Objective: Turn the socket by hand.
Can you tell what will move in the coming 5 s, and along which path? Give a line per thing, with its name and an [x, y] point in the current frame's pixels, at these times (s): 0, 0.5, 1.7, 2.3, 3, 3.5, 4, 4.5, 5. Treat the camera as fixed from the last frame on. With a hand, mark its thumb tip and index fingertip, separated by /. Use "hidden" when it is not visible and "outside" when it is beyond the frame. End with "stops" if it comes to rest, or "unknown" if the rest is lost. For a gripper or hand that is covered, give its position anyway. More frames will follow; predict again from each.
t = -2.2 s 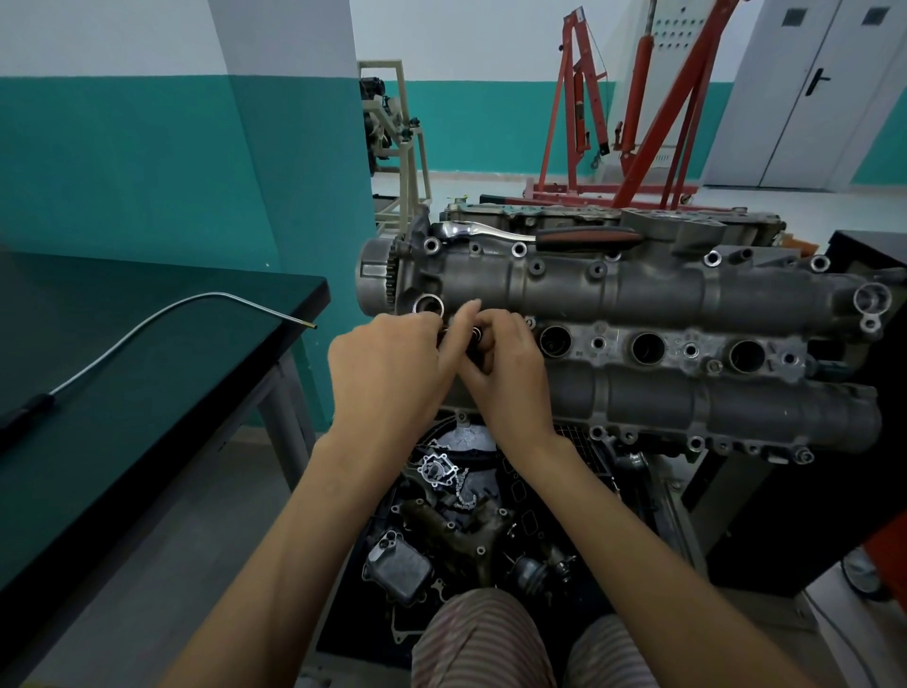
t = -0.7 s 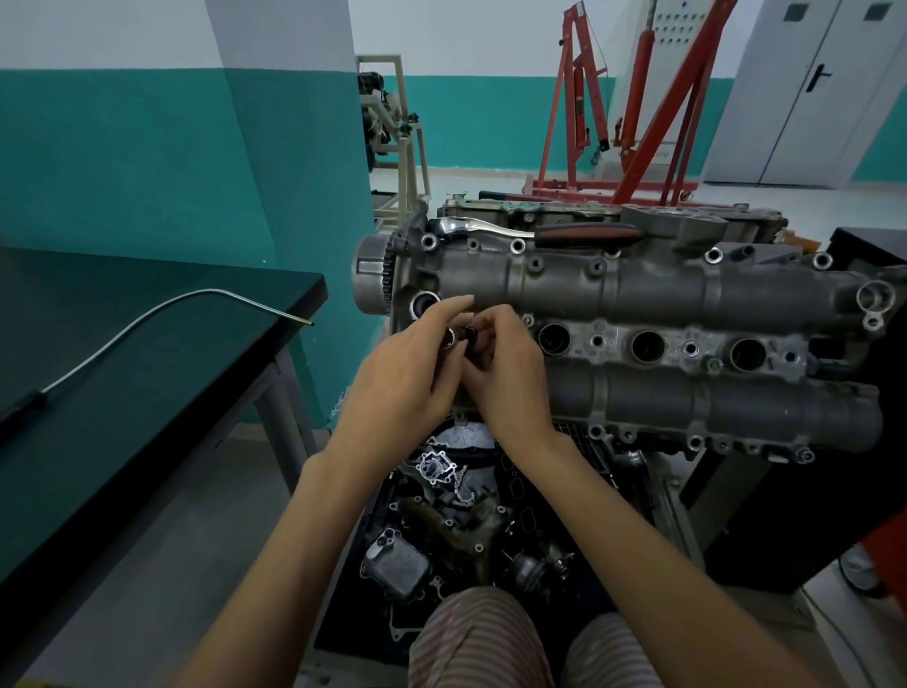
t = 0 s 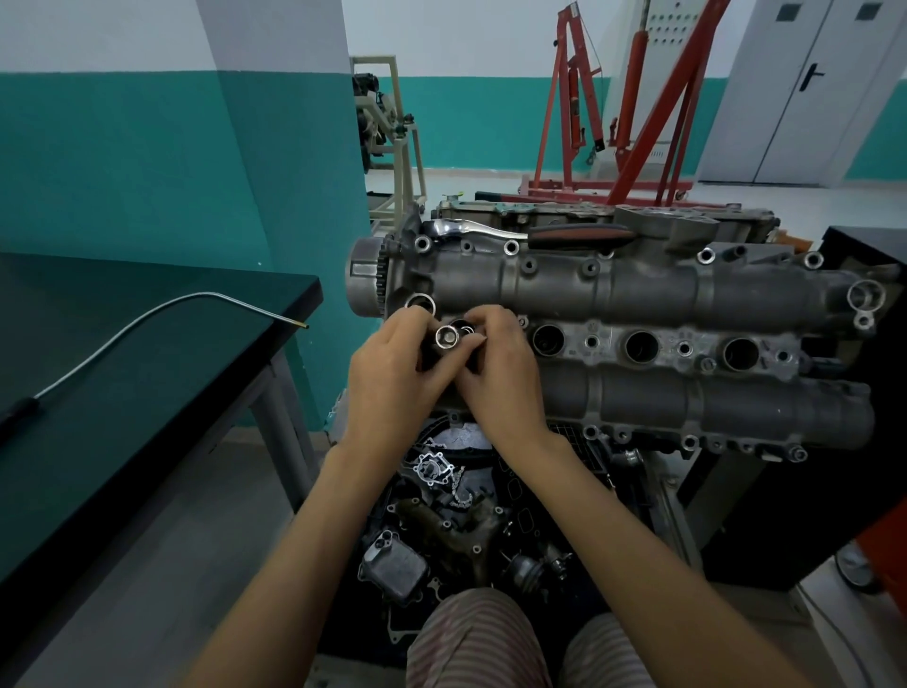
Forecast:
left hand: [473, 330]/[436, 344] [472, 330]/[436, 346] [456, 332]/[448, 306] [453, 333]/[451, 320] [457, 332]/[449, 327] [453, 335]/[446, 325] [456, 330]/[456, 318] stops

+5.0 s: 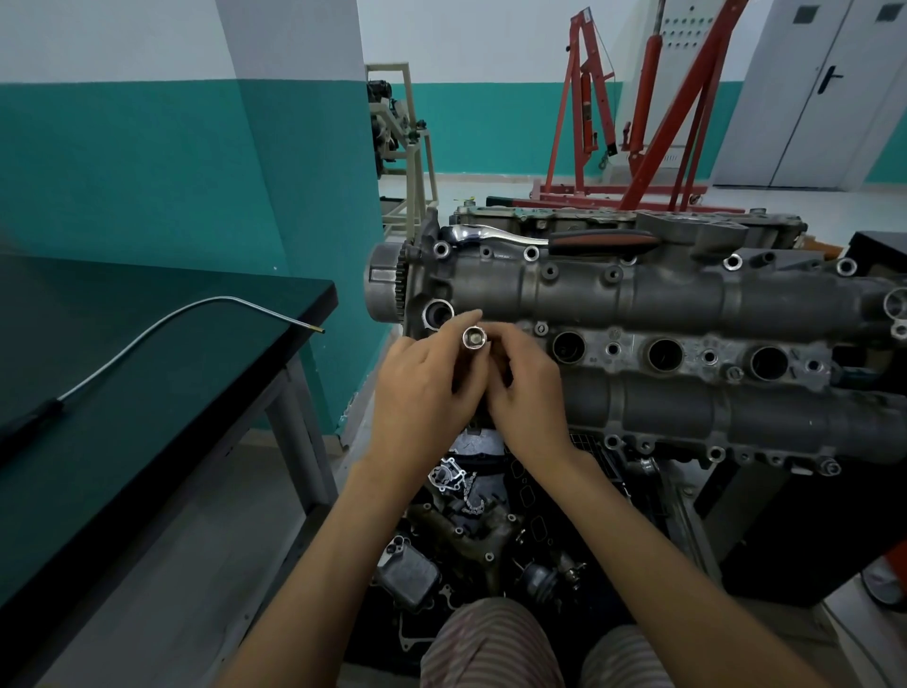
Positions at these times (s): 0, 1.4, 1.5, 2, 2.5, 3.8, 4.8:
left hand: [479, 341]/[474, 320] [480, 341]/[470, 324] [475, 341]/[468, 337] [473, 342]/[469, 331] [475, 340]/[468, 338] [490, 333]/[462, 350] [491, 331]/[463, 354]

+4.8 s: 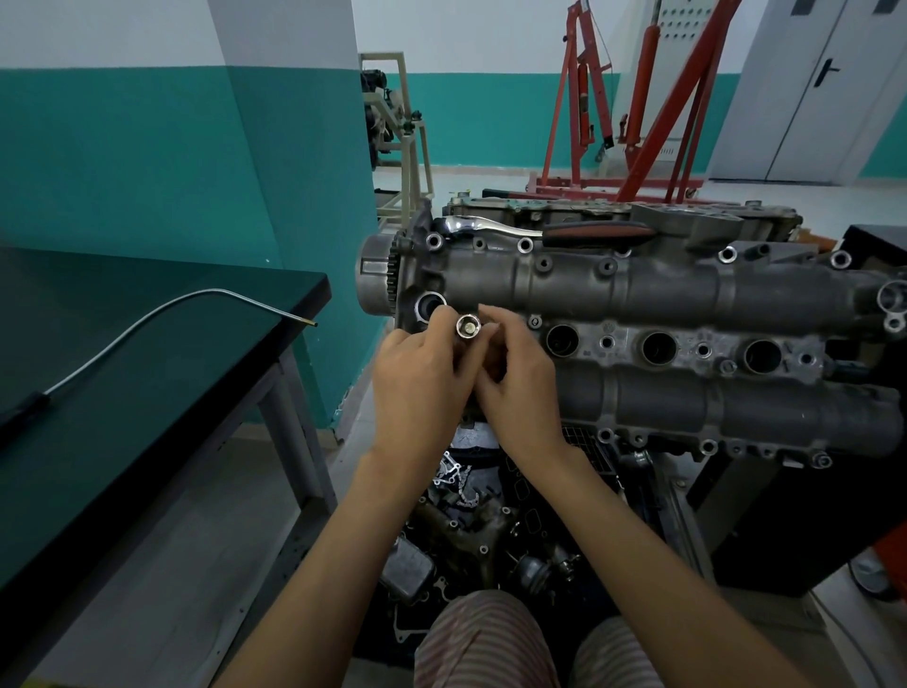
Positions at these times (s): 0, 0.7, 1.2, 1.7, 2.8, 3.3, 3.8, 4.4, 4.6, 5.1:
left hand: [484, 323]/[455, 347] [472, 334]/[464, 319] [475, 330]/[464, 309] [468, 336]/[465, 306] [469, 332]/[464, 328] [464, 331]/[461, 325] [469, 332]/[467, 319] [476, 337]/[475, 315] [487, 330]/[458, 345] [483, 326]/[470, 325]

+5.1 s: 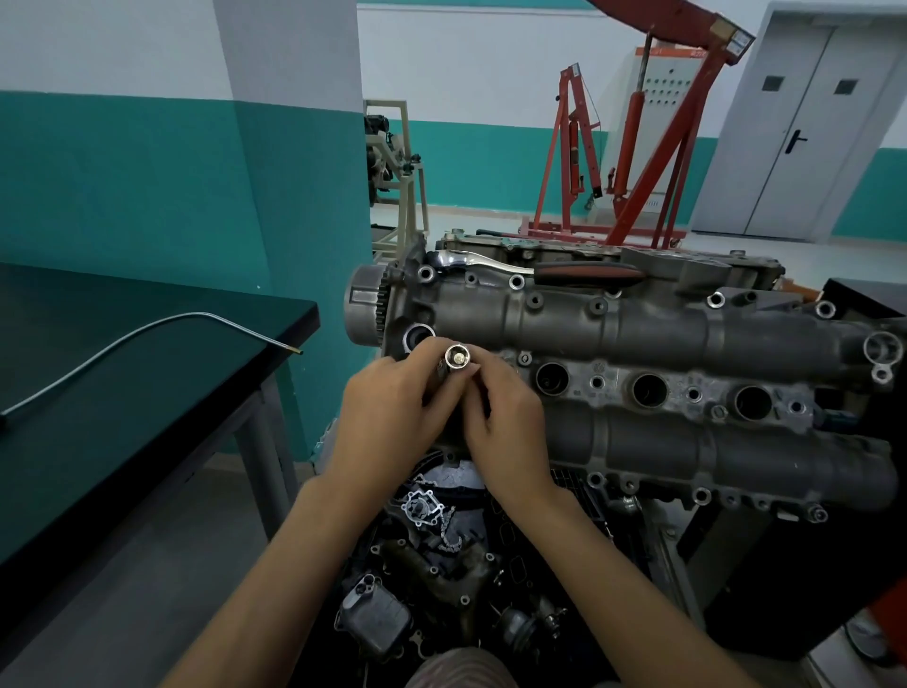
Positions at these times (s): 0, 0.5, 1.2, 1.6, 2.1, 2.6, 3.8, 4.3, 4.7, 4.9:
left hand: [472, 361]/[459, 359] [472, 359]/[459, 348] [470, 364]/[461, 352] [482, 361]/[456, 360] [482, 360]/[440, 373] [482, 358]/[440, 372] [475, 360]/[438, 372] [482, 357]/[438, 370] [468, 361]/[461, 344] [482, 363]/[442, 374]
right hand: [463, 372]/[447, 344] [445, 365]/[455, 358] [456, 370]/[446, 357] [459, 370]/[464, 374] [457, 372]/[464, 373] [453, 375]/[460, 373] [462, 367]/[449, 361] [449, 375]/[460, 352] [466, 369]/[447, 332] [452, 374]/[460, 349]

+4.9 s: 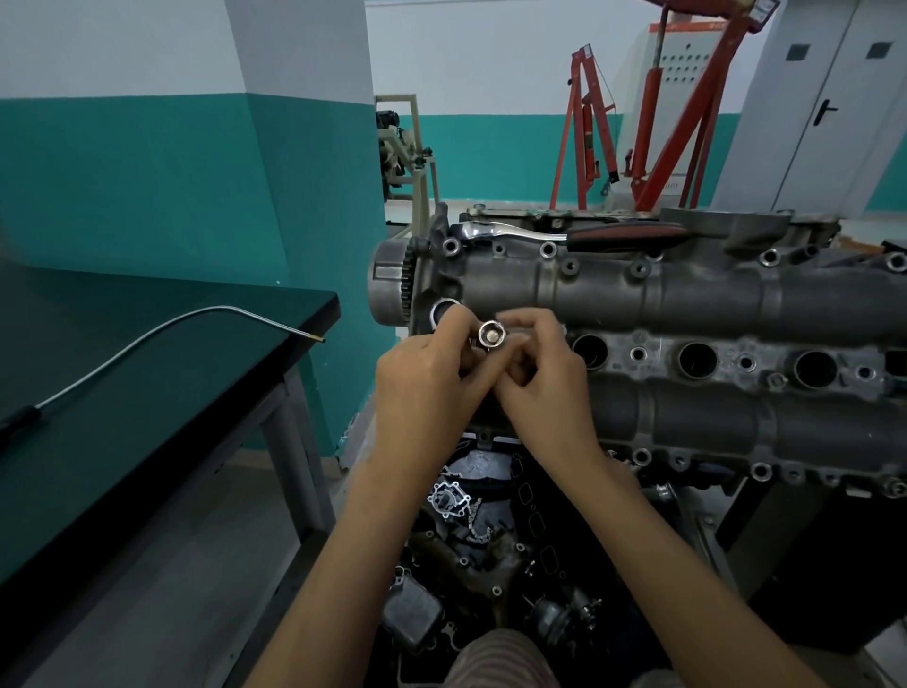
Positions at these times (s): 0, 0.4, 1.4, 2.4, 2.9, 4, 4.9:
left hand: [516, 332]/[473, 346] [510, 340]/[488, 332] [523, 327]/[466, 335] [498, 327]/[487, 320] [501, 329]/[493, 317] [504, 326]/[485, 321] [519, 325]/[466, 342]
right hand: [482, 349]/[490, 322] [494, 349]/[487, 340] [482, 341]/[501, 330] [496, 344]/[480, 325] [493, 343]/[475, 326] [493, 345]/[490, 344] [488, 347]/[496, 346]

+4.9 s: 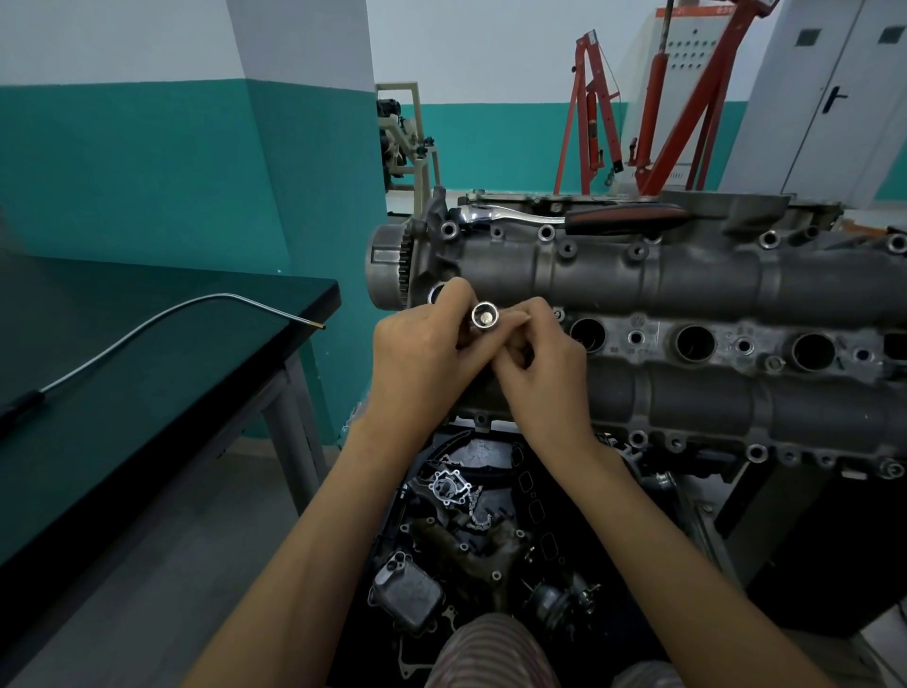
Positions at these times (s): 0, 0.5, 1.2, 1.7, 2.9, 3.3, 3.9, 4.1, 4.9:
left hand: [516, 306]/[463, 325] [516, 309]/[463, 323] [497, 307]/[486, 298] [494, 309]/[486, 296] [495, 305]/[479, 303] [510, 309]/[471, 317] [511, 310]/[462, 316] [513, 310]/[459, 323] [514, 310]/[471, 322]
right hand: [486, 330]/[494, 329] [488, 329]/[488, 321] [493, 323]/[480, 304] [496, 320]/[485, 308] [495, 321]/[481, 298] [484, 333]/[495, 337] [479, 335]/[491, 310] [485, 324]/[495, 330] [491, 330]/[489, 330]

